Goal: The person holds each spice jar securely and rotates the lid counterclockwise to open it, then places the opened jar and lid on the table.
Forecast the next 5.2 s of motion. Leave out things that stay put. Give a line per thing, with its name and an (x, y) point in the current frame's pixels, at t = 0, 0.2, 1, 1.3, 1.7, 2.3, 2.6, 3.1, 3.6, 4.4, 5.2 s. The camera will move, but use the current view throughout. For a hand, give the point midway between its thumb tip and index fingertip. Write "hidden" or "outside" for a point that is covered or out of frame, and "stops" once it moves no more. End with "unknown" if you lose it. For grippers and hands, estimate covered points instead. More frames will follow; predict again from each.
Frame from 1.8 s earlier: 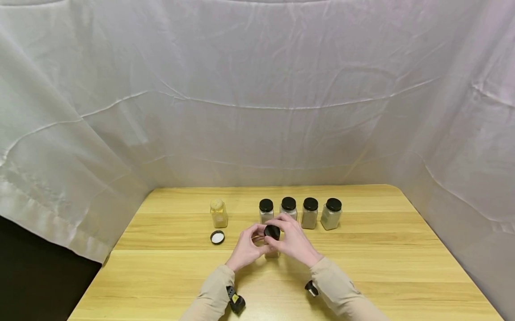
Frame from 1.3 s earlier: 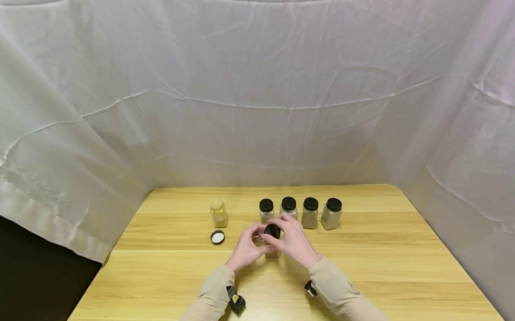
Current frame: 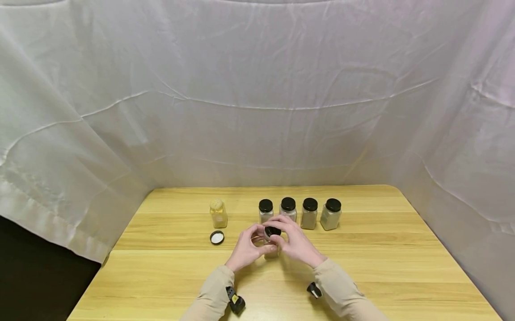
glass jar of brown spice: (271, 245) (271, 244) (261, 236) (258, 234) (253, 229) (245, 220) (243, 216) stops
black lid with white liner: (273, 231) (275, 228) (278, 227) (277, 230) (274, 236) (271, 240) (271, 240) (268, 240) (260, 239) (246, 237) (242, 236)
left hand: (275, 240) (275, 239) (264, 231) (260, 228) (255, 222) (245, 213) (241, 210) (237, 208) (231, 216) (223, 220) (194, 221)
right hand: (269, 230) (271, 226) (276, 224) (275, 227) (274, 232) (270, 238) (269, 238) (267, 238) (259, 237) (244, 236) (244, 234)

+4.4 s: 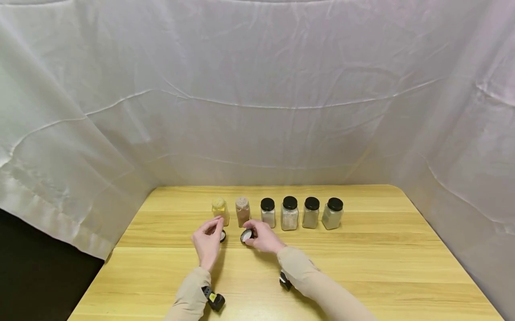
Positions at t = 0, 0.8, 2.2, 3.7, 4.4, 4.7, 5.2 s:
black-lidded jar of pale spice: (268, 213) (268, 213) (268, 213) (268, 213) (269, 215) (271, 218) (274, 227)
left hand: (224, 218) (196, 219) (239, 219) (267, 207) (269, 210) (270, 214) (274, 224)
right hand: (246, 235) (246, 233) (284, 238) (300, 237) (299, 237) (299, 237) (297, 232)

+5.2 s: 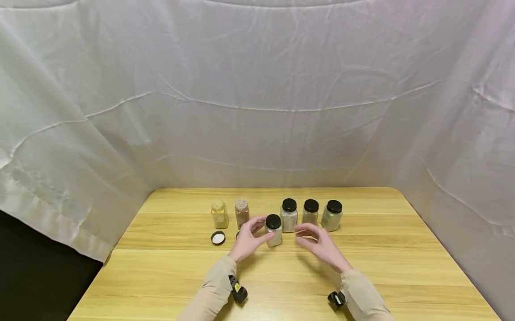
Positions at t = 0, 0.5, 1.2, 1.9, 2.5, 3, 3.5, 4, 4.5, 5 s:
black-lidded jar of pale spice: (274, 229) (277, 239) stops
left hand: (273, 226) (276, 234) (281, 236) stops
right hand: (296, 234) (280, 228) (273, 229) stops

